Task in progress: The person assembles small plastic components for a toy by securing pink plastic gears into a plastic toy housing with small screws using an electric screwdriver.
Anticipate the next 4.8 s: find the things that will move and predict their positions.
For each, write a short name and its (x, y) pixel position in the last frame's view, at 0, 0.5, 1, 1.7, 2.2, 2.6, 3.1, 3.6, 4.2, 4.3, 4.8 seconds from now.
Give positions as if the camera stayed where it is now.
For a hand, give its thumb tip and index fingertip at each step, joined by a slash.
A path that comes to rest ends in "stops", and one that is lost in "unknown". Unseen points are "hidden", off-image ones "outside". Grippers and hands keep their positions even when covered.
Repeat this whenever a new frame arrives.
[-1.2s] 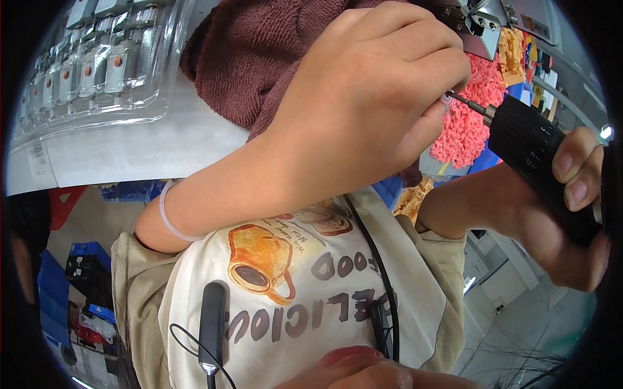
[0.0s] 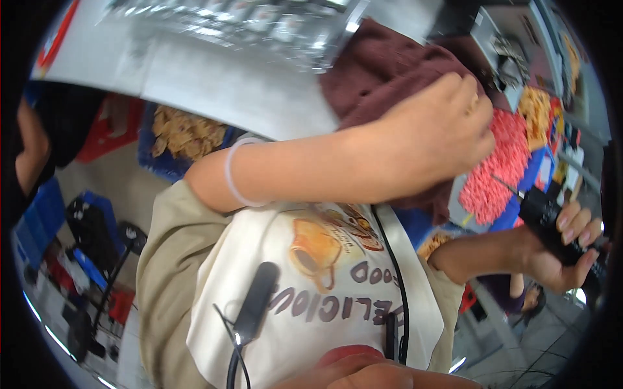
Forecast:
black electric screwdriver: (555, 229) (535, 232) (495, 223) (512, 224) (539, 213) (527, 148) (509, 123) (486, 132) stops
maroon towel: (394, 78) (394, 78) (415, 121) (423, 110) (411, 129) stops
beige plastic toy housing: hidden hidden hidden hidden hidden hidden hidden (540, 128) (567, 164) (536, 172) (466, 162)
small silver motor: hidden hidden hidden hidden hidden hidden hidden hidden outside (189, 0) (477, 121)
left hand: (452, 156)/(466, 135) (239, 187)/(251, 158) (343, 173)/(357, 154) (378, 144)/(403, 133) (332, 161)/(355, 150) (99, 42)/(104, 16) outside outside (183, 2)/outside (188, 7)/outside (464, 133)/(490, 117)
right hand: (588, 267)/(579, 251) (569, 256)/(569, 239) (541, 216)/(561, 173) (550, 236)/(572, 206) (569, 216)/(585, 203) (515, 132)/(542, 132) (486, 114)/(519, 106) (539, 119)/(551, 117) (583, 184)/(582, 166) (564, 172)/(557, 148) (505, 138)/(515, 122)

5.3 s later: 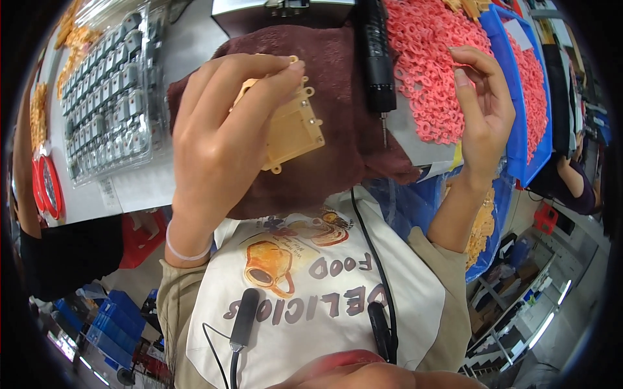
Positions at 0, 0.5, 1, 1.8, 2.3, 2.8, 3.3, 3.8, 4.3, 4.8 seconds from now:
beige plastic toy housing: (287, 119) (272, 120) (262, 121) (277, 102) (285, 99) (298, 106) (297, 110) (292, 116) stops
small silver motor: (267, 85) (285, 84) (273, 87) (295, 79) (302, 76) (314, 79) (299, 78) stops
pink plastic ring piece: hidden hidden hidden hidden hidden (415, 35) (314, 76) (300, 84) stops
left hand: (276, 95)/(292, 73) (265, 108)/(287, 85) (267, 139)/(263, 85) (296, 152)/(301, 65) (299, 143)/(303, 61) (304, 146)/(309, 61) (300, 141)/(285, 39) (298, 146)/(274, 41) (298, 145)/(272, 41) (300, 139)/(267, 36)
right hand: (460, 73)/(456, 54) (458, 53)/(453, 38) (419, 29)/(414, 19) (410, 29)/(410, 18) (423, 37)/(430, 31) (426, 41)/(408, 16) (323, 83)/(307, 43) (300, 98)/(296, 67) (302, 90)/(292, 61) (305, 93)/(295, 67)

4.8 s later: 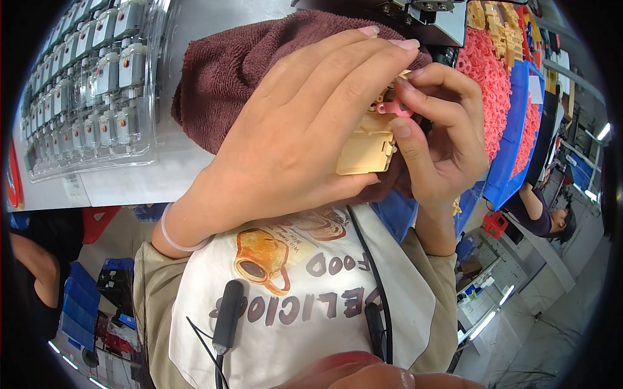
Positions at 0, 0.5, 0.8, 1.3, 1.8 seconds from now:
black electric screwdriver: (439, 85) (439, 85) (439, 85) (440, 64) (559, 110)
small silver motor: (400, 104) (400, 102) (398, 100) (387, 100) (386, 103)
pink plastic ring piece: (393, 109) (394, 101) (393, 100) (384, 99) (383, 102)
left hand: (360, 152)/(407, 50) (352, 151)/(404, 54) (351, 160)/(408, 56) (357, 146)/(411, 61) (366, 110)/(388, 91)
right hand: (390, 113)/(402, 89) (377, 119)/(397, 98) (412, 103)/(435, 73) (422, 68)/(464, 48) unknown

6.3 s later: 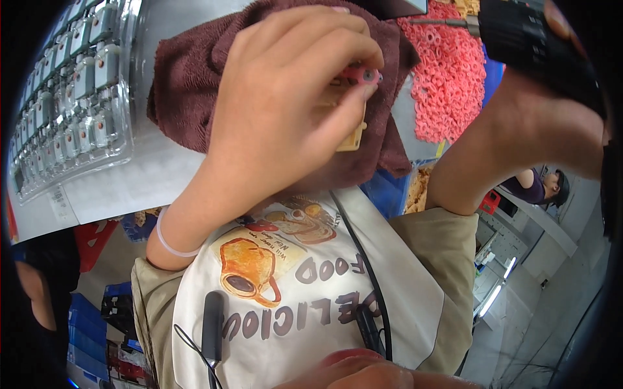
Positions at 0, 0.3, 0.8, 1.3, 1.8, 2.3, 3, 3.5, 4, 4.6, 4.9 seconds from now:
black electric screwdriver: (540, 49) outside outside outside (521, 82) (485, 67) (464, 85) (541, 145) (553, 157) (495, 82) (436, 44)
beige plastic toy housing: (346, 112) (363, 125) (350, 113) (345, 104) (340, 100) (340, 101) (338, 107) (351, 114) (97, 278) hidden hidden
small silver motor: (368, 75) (383, 83) (381, 83) (377, 75) (372, 72) (374, 74) (370, 77) hidden hidden hidden hidden
pink plastic ring piece: (364, 75) (382, 84) (380, 85) (373, 76) (367, 72) (369, 75) (367, 77) hidden hidden hidden hidden
left hand: (351, 86)/(360, 66) (356, 94)/(377, 67) (350, 94)/(375, 66) (361, 84)/(372, 63) (365, 99)/(372, 58) (370, 93)/(374, 57) (374, 85)/(375, 53) (362, 117)/(369, 69) (108, 266)/(47, 228) unknown

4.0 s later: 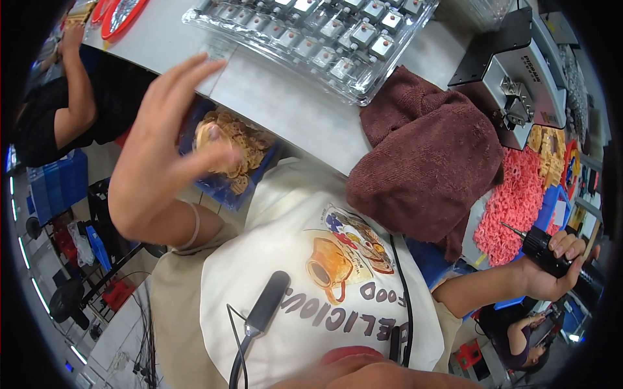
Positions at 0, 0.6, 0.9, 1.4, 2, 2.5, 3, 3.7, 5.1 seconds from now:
black electric screwdriver: (559, 261) (538, 204) (517, 169) stops
small silver motor: hidden hidden hidden (289, 67) (390, 144) (459, 134) (489, 164) (480, 152) (474, 157)
beige plastic toy housing: hidden hidden hidden (553, 171) (562, 190) (466, 163) (468, 177) (465, 167) (458, 162)
left hand: (230, 141)/(222, 61) (215, 2)/outside (202, 9)/outside (285, 89)/(275, 44) (398, 178)/(387, 113) (459, 146)/(467, 115) (478, 165)/(496, 162) (469, 152)/(487, 146) (433, 199)/(495, 154)
right hand: (576, 268)/(590, 241) (551, 189)/(558, 174) (504, 162)/(539, 150) (556, 173)/(566, 166) (574, 201)/(582, 192) (473, 188)/(493, 163) (464, 194)/(491, 172) (513, 203)/(523, 193) (502, 170)/(509, 161)

